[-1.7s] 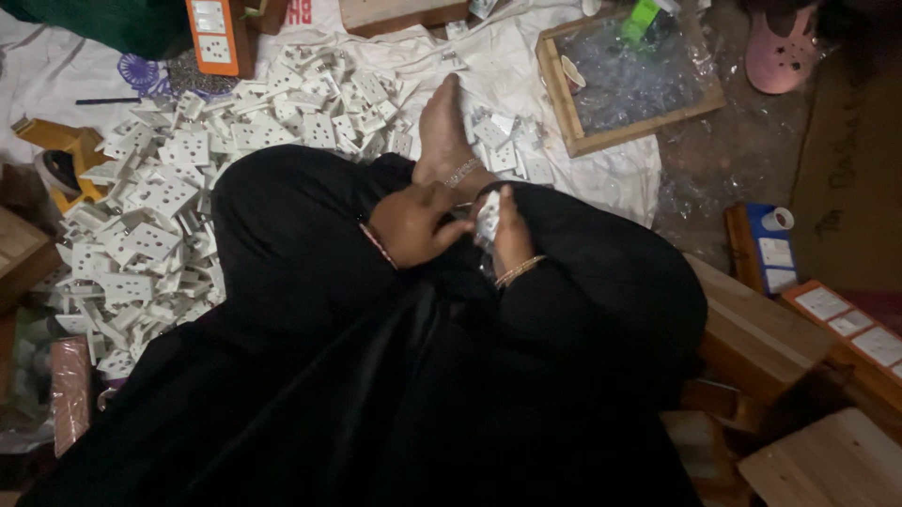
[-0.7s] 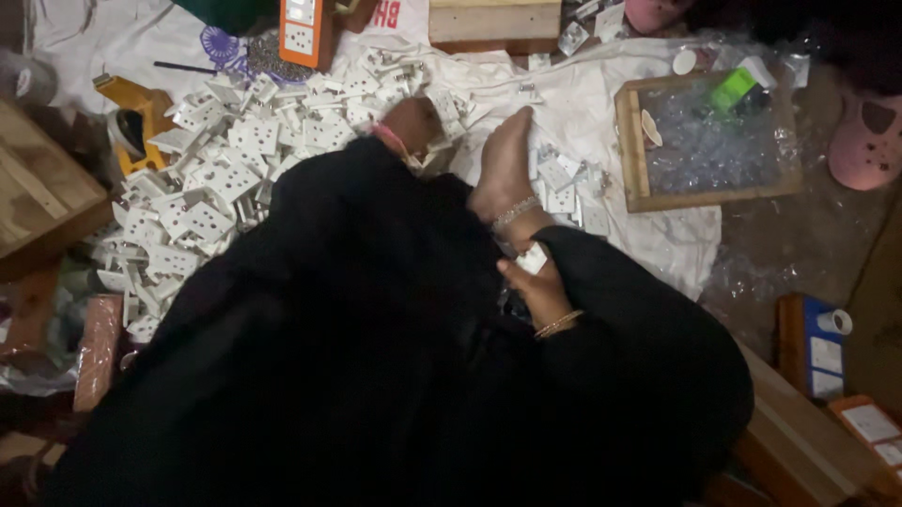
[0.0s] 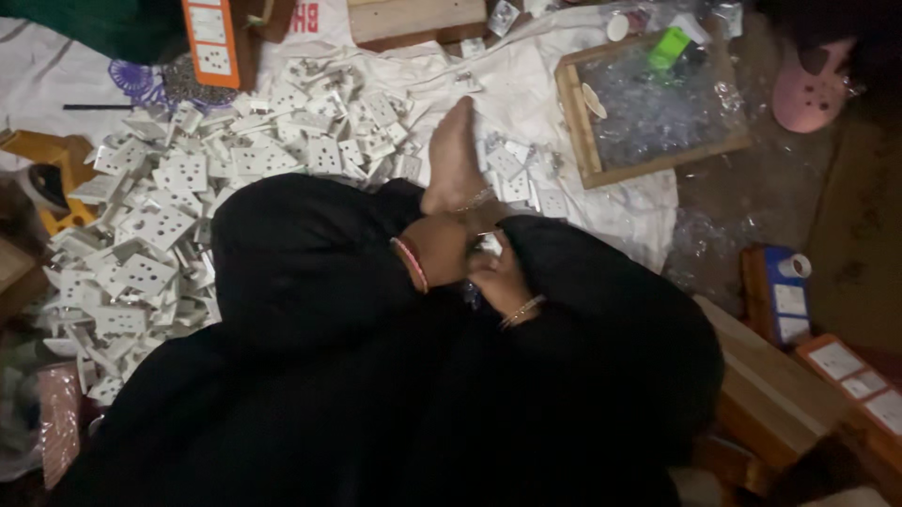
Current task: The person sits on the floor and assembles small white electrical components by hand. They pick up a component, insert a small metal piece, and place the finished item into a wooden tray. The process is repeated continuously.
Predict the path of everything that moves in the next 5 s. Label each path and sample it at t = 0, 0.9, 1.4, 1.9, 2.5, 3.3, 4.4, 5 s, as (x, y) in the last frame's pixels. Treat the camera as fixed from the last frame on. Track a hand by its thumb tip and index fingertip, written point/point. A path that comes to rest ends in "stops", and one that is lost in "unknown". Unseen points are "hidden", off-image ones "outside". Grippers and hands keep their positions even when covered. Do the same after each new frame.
bunch of small clear plastic pieces: (475, 294) (463, 284) (470, 285) (468, 291) (470, 297) (478, 292) (486, 261) (480, 265)
left hand: (488, 262)/(488, 229) (468, 244)/(471, 231) (467, 234)/(463, 222) (465, 229)/(454, 233) (464, 228)/(460, 228) (465, 242)/(465, 236) (442, 170)/(443, 152) (484, 164)/(482, 160)
right hand: (467, 269)/(482, 229) (457, 258)/(464, 230) (458, 257)/(458, 237) (455, 262)/(454, 242) (457, 266)/(456, 235) (463, 266)/(462, 249) (490, 236)/(490, 230) (489, 224)/(485, 212)

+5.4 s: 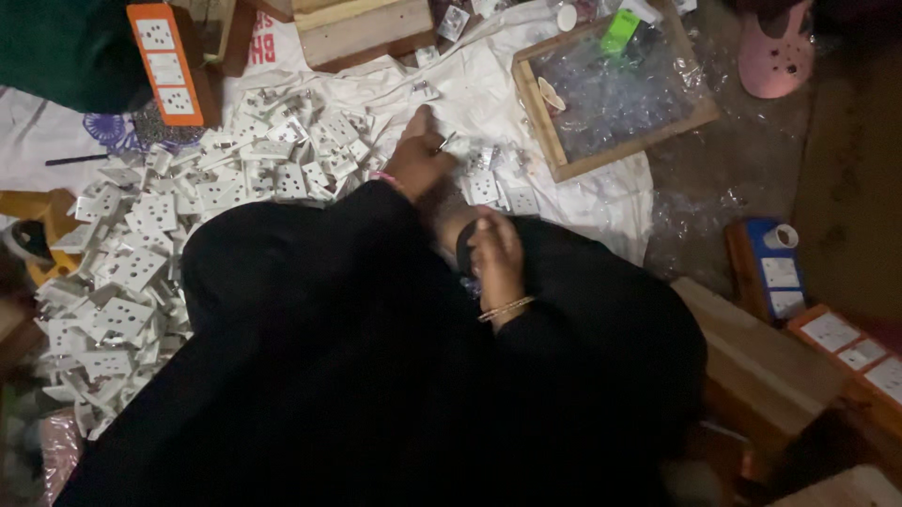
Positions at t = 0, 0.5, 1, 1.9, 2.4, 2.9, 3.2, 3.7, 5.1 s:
white socket plate: hidden (429, 274) (426, 274) (420, 273) (443, 233) (449, 242) (452, 245) (447, 238) (469, 249)
small thin screwdriver: (444, 142) (465, 139) hidden hidden hidden hidden hidden hidden (441, 282)
left hand: (456, 163)/(447, 162) (472, 152)/(463, 150) (527, 136)/(534, 121) (378, 119)/(373, 107) (298, 69)/(297, 70) (427, 261)/(417, 213) (437, 283)/(406, 229) (445, 283)/(414, 263) (451, 293)/(425, 286)
right hand: (481, 224)/(477, 209) (431, 269)/(435, 268) (428, 283)/(436, 280) (419, 280)/(430, 275) (457, 222)/(447, 224) (460, 218)/(452, 215) (463, 228)/(457, 224) (453, 219)/(452, 216) (492, 213)/(463, 229)

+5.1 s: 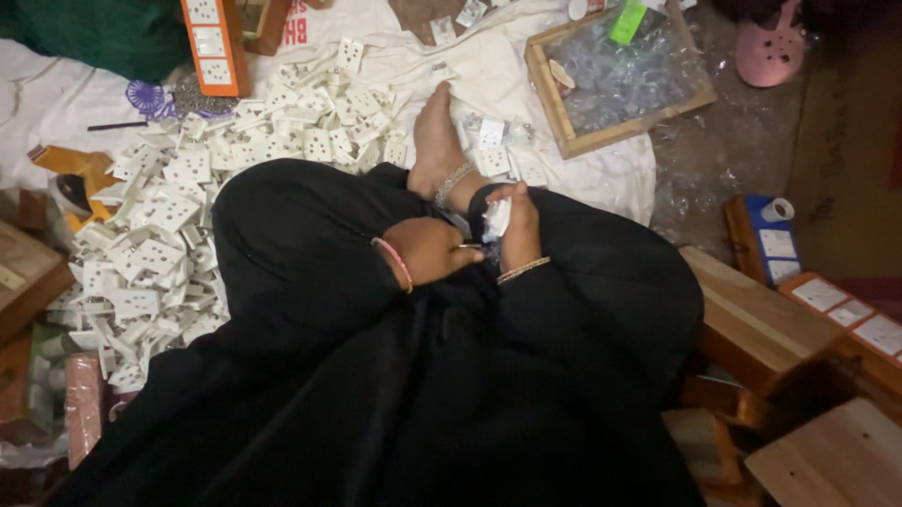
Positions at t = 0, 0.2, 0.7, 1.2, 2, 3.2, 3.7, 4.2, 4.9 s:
white socket plate: (496, 220) (486, 225) (481, 234) (468, 226) (470, 221) (486, 217) (492, 216) (484, 222) (478, 221)
small thin screwdriver: (472, 246) (468, 230) hidden hidden hidden hidden (463, 210) hidden hidden
bunch of small clear plastic pieces: (492, 255) (489, 263) (483, 263) (476, 262) (479, 259) (479, 257) (484, 256) (483, 265) (480, 269)
left hand: (482, 255)/(455, 252) (487, 258)/(462, 218) (488, 260)/(460, 247) (467, 209)/(450, 229) (473, 234)/(453, 234) (465, 252)/(460, 238) (466, 235)/(464, 206) (470, 235)/(476, 224) (292, 86)/(286, 90)
right hand: (520, 185)/(490, 201) (506, 191)/(481, 213) (485, 200)/(478, 219) (475, 216)/(456, 208) (485, 210)/(460, 212) (504, 192)/(475, 212) (516, 190)/(484, 208) (504, 201)/(477, 221) (459, 233)/(466, 228)

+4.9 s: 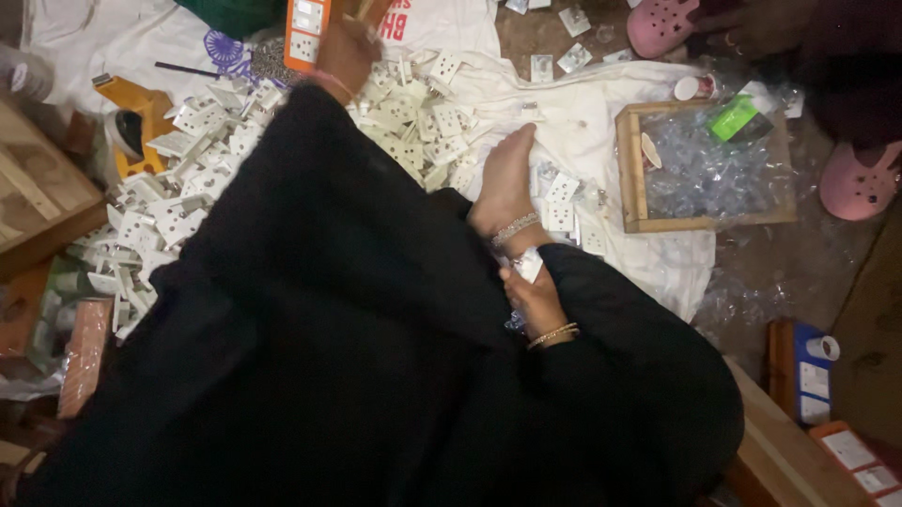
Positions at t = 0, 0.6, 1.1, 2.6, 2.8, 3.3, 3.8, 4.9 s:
white socket plate: (527, 265) (515, 268) (504, 267) (519, 269) (511, 271) (493, 270) (496, 278) (498, 287)
small thin screwdriver: hidden hidden (505, 253) hidden hidden (493, 227) (495, 234) (492, 249)
left hand: (388, 73)/(380, 74) (514, 271)/(519, 254) (498, 260)/(496, 251) (504, 255)/(509, 251) (496, 247)/(500, 246) (488, 239)/(493, 237) (497, 253)/(490, 253) (499, 262)/(495, 266)
right hand: (506, 271)/(512, 268) (491, 280)/(494, 265) (484, 282)/(483, 267) (490, 272)/(492, 270) (490, 273)/(490, 283) (472, 280)/(477, 272) (473, 280)/(479, 270) (475, 294)/(477, 284)

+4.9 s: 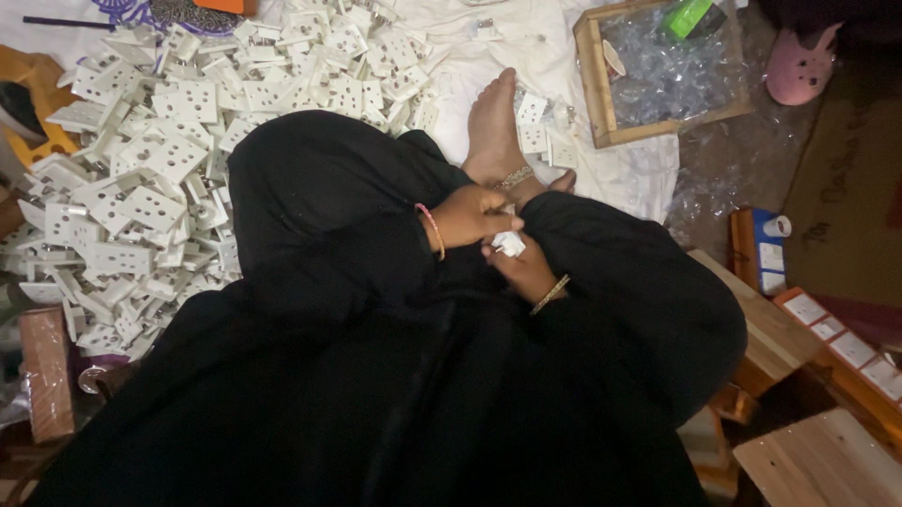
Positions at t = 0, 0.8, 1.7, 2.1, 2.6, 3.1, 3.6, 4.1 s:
white socket plate: (509, 244) (503, 257) (499, 242) (503, 243) (524, 230) (465, 156) hidden hidden
small thin screwdriver: (505, 210) (498, 231) (501, 207) (502, 198) (504, 204) hidden hidden hidden
bunch of small clear plastic pieces: hidden hidden hidden hidden hidden (503, 238) (537, 234) (544, 215)
left hand: (516, 222)/(510, 226) (511, 259)/(505, 245) (516, 227)/(502, 226) (510, 212)/(506, 218) (513, 221)/(511, 210) (456, 140)/(445, 148) (348, 138)/(320, 102) (531, 251)/(553, 220)
right hand: (488, 255)/(487, 245) (484, 268)/(481, 251) (481, 250)/(489, 236) (487, 248)/(514, 203) (505, 232)/(514, 215) (498, 253)/(516, 250) (545, 234)/(545, 201) (557, 199)/(552, 185)

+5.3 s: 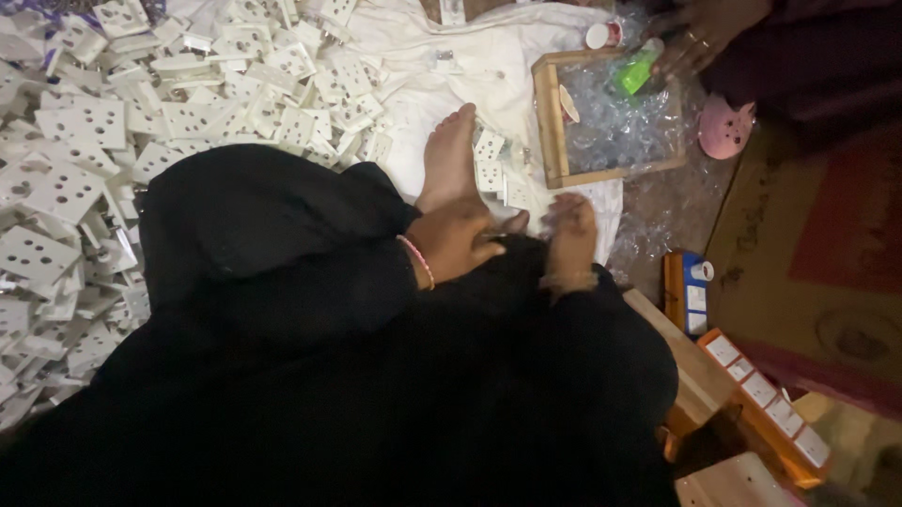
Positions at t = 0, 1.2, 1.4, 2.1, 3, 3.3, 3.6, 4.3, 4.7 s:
small thin screwdriver: (492, 234) (488, 261) (487, 261) (487, 257) (493, 254) hidden hidden hidden hidden
white socket plate: hidden (524, 189) (524, 189) (524, 189) (529, 186) (507, 184) (495, 195) hidden hidden
left hand: (498, 257)/(488, 240) (487, 275)/(477, 265) (486, 277)/(478, 266) (486, 272)/(475, 260) (494, 264)/(496, 246) (502, 196)/(487, 166) (499, 209)/(490, 199) (481, 134)/(450, 66) (469, 148)/(428, 69)
right hand: (564, 204)/(559, 200) (549, 145)/(591, 122) (543, 157)/(578, 122) (577, 147)/(589, 111) (525, 204)/(528, 185) (530, 177)/(522, 179) (513, 163)/(509, 175) (486, 93)/(492, 74) (501, 98)/(506, 92)

